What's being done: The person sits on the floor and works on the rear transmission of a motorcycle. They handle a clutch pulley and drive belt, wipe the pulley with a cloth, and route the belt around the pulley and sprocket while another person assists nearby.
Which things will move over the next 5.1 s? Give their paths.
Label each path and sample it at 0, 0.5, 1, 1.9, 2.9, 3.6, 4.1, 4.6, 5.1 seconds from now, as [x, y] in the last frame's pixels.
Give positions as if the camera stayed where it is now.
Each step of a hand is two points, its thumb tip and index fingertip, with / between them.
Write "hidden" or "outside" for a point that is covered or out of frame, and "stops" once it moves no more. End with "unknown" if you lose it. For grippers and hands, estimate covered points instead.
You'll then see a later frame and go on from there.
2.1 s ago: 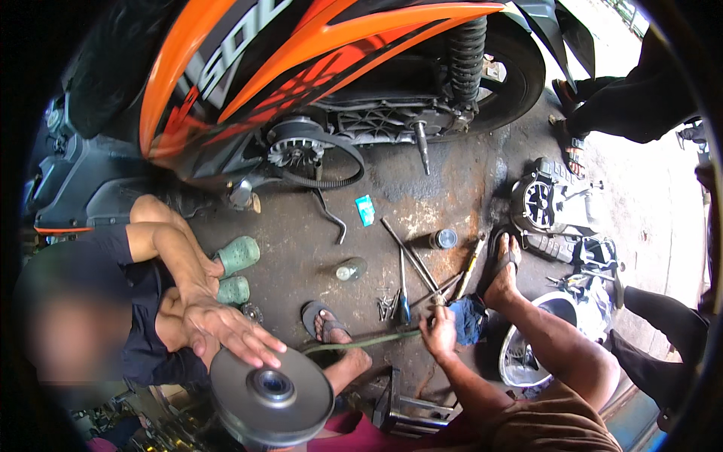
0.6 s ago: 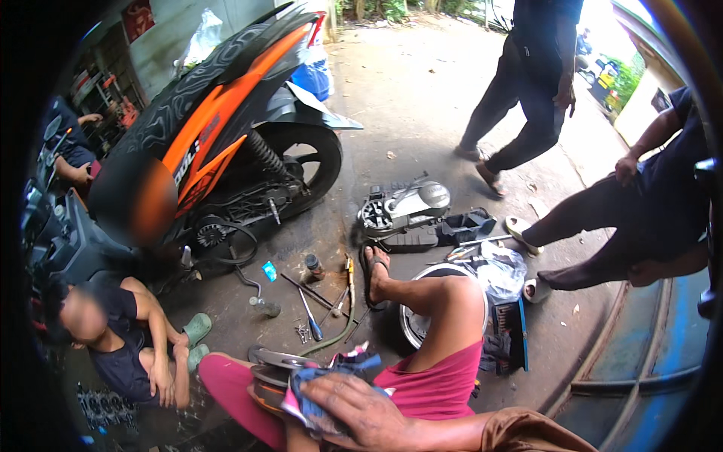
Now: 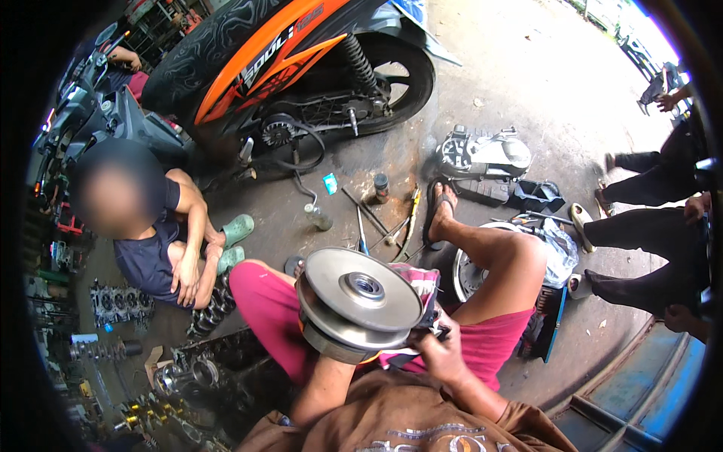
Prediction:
steel clutch pulley with orange plate: [356, 303] [346, 357] [375, 373] [386, 364] [404, 379] [436, 367] [448, 362] [439, 371] [434, 375]
blue and pink cloth: [418, 311] [353, 352] [413, 378] [412, 359] [414, 340] [468, 356] [488, 368] [477, 361] [481, 358]
left hand: [323, 286]/[355, 278] [329, 334]/[360, 338] [346, 343]/[370, 342] [354, 329]/[373, 333] [400, 343]/[397, 341] [448, 368]/[444, 340] [420, 354]/[434, 327] [440, 371]/[433, 348] [417, 402]/[420, 348]
right hand: [417, 334]/[412, 316] [372, 392]/[351, 363] [449, 387]/[449, 377] [430, 387]/[422, 365] [432, 359]/[419, 339] [478, 373]/[473, 353] [481, 389]/[484, 375] [470, 390]/[462, 367] [480, 394]/[471, 369]

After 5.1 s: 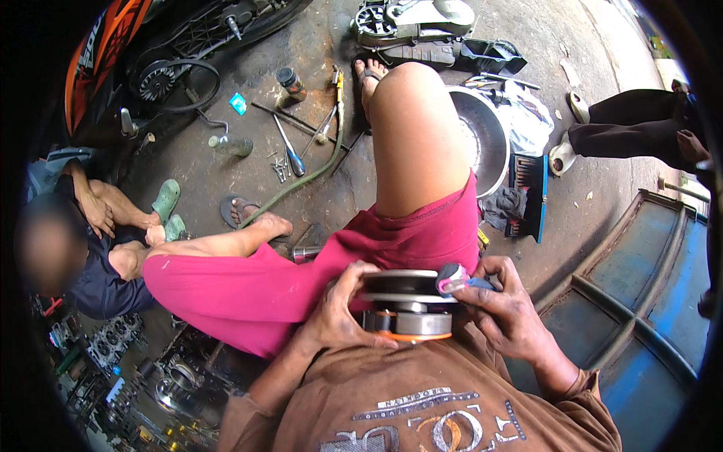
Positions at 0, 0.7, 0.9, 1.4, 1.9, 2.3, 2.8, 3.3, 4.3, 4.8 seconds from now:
steel clutch pulley with orange plate: [407, 305] [412, 319] [393, 307] [396, 307] [238, 237] [220, 206] [201, 213] [153, 237] [162, 252] [158, 290]
blue and pink cloth: [463, 282] [450, 281] [462, 285] [449, 278] [545, 121] [365, 175] stops
yellow air blow gun on green hose: [339, 82] [339, 82] [339, 82] [339, 82] [339, 82] [349, 86] [363, 71] [188, 331] [151, 224] [156, 213]
left hand: [394, 347]/[379, 272] [414, 354]/[409, 287] [395, 353]/[375, 275] [401, 341]/[396, 280] [269, 275]/[199, 238] [247, 234]/[192, 207] [231, 237]/[179, 212] [184, 252]/[133, 241] [186, 258]/[141, 260] [157, 326]/[141, 298]
right hand: [473, 319]/[453, 293] [460, 336]/[446, 315] [465, 313]/[451, 292] [439, 340]/[442, 332] [554, 146]/[559, 130] [354, 106]/[366, 103] [366, 85]/[365, 82] [279, 310]/[247, 321] [156, 236]/[178, 216] [163, 228]/[184, 219]

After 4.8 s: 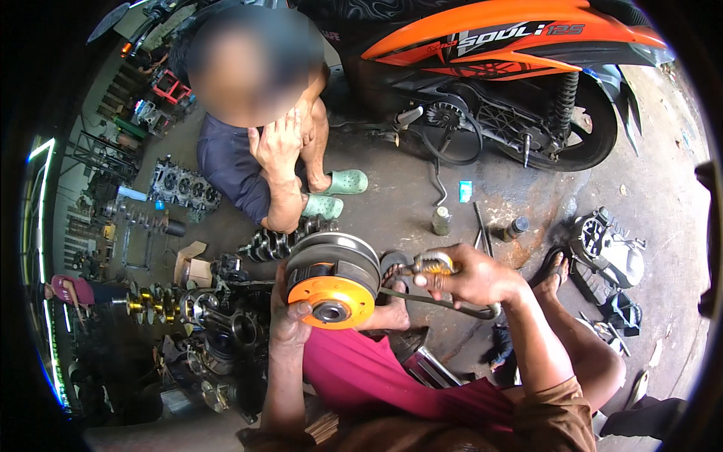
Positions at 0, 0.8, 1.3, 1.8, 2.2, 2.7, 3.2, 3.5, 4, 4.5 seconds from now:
steel clutch pulley with orange plate: [333, 282] [320, 300] [294, 305] [298, 314] [294, 311] [284, 314] [281, 336] [286, 353] [300, 358] [298, 365]
yellow air blow gun on green hose: [429, 267] [422, 326] [389, 395] [404, 399] [397, 420] [384, 400] [386, 381] [398, 380] [423, 407] [386, 412]
left hand: [309, 309]/[300, 259] [272, 301]/[306, 280] [273, 295]/[306, 274] [254, 302]/[285, 266] [269, 296]/[294, 268] [270, 298]/[289, 275] [281, 315]/[291, 320] [288, 338]/[298, 336] [269, 329]/[280, 306] [272, 329]/[287, 319]
right hand: [415, 276]/[419, 276] [397, 359]/[402, 337] [381, 390]/[387, 370] [376, 388]/[382, 367] [378, 399]/[381, 381] [366, 392]/[368, 375] [368, 387]/[371, 369] [378, 384]/[380, 363] [386, 381]/[393, 359] [366, 401]/[370, 374]

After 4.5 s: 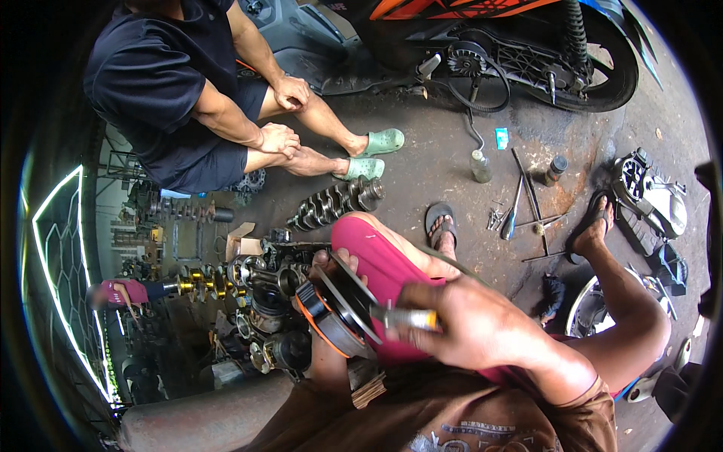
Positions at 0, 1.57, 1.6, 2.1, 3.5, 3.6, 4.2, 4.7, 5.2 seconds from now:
steel clutch pulley with orange plate: [339, 307] [307, 296] [307, 292] [311, 268] [321, 288] [324, 291] stops
yellow air blow gun on green hose: [409, 319] [524, 302] [525, 301] [539, 241] [563, 246] stops
left hand: [313, 272]/[327, 260] [305, 270]/[314, 220] [304, 268]/[313, 219] [313, 257]/[325, 199] [322, 273]/[326, 223] [324, 269]/[324, 224] [325, 271]/[325, 225] [328, 263]/[329, 221] [328, 262]/[326, 223]
right hand: [400, 328]/[406, 303] [522, 324]/[518, 303] [524, 326]/[518, 306] [544, 259]/[546, 262] [541, 216]/[541, 201] [523, 191]/[527, 177] [493, 196]/[492, 199] [488, 199]/[486, 200] [485, 201]/[484, 201]

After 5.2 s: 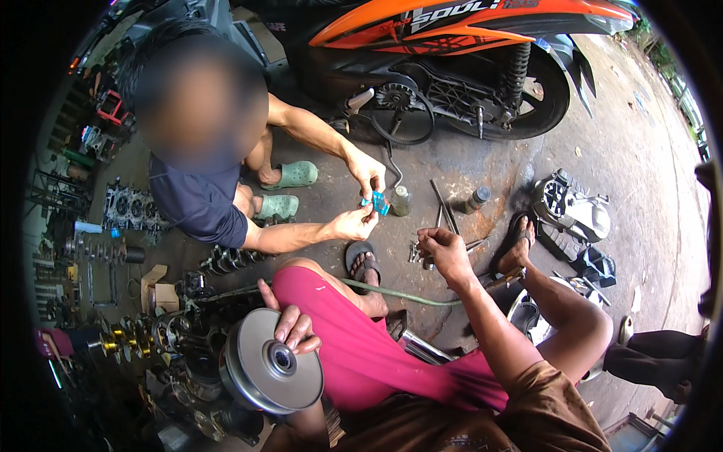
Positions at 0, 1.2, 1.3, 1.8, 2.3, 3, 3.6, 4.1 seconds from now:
steel clutch pulley with orange plate: [272, 362] [285, 335] [287, 332] [284, 362] [278, 364] [276, 362] [281, 357] [293, 352]
left hand: [268, 324]/[259, 278] [282, 287]/[290, 230] [272, 305]/[278, 251] [274, 329]/[273, 271] [270, 324]/[269, 273] [270, 327]/[269, 274] [260, 316]/[279, 271] [263, 307]/[293, 264]
right hand: [420, 237]/[418, 236] [430, 226]/[434, 217] [433, 229]/[438, 217] [411, 225]/[424, 200] [399, 227]/[412, 197] [397, 228]/[407, 199] [410, 364]/[372, 302] [368, 398]/[314, 349]

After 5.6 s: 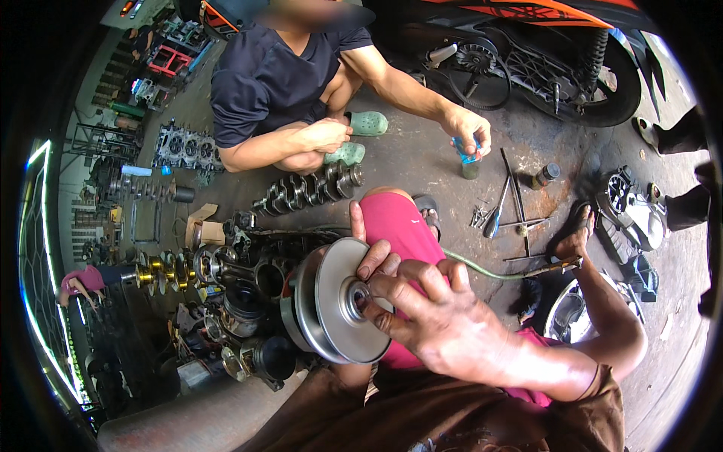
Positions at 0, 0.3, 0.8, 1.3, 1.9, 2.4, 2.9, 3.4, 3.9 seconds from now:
steel clutch pulley with orange plate: [339, 301] [344, 308] [341, 310] [350, 322] [338, 302] [339, 301] [359, 331] [360, 327] [354, 323]
left hand: [329, 252]/[361, 211] [336, 258]/[367, 214] [340, 268]/[361, 215] [347, 260]/[374, 208] [325, 267]/[351, 209] [327, 263]/[356, 210] [352, 277]/[363, 220] [344, 284]/[351, 215] [328, 288]/[346, 218]
right hand: [409, 334]/[376, 308] [412, 349]/[376, 310] [402, 350]/[368, 312] [411, 343]/[383, 314] [420, 332]/[395, 295] [409, 329]/[370, 300] [402, 360]/[379, 337] [422, 364]/[393, 321] [417, 351]/[398, 311]

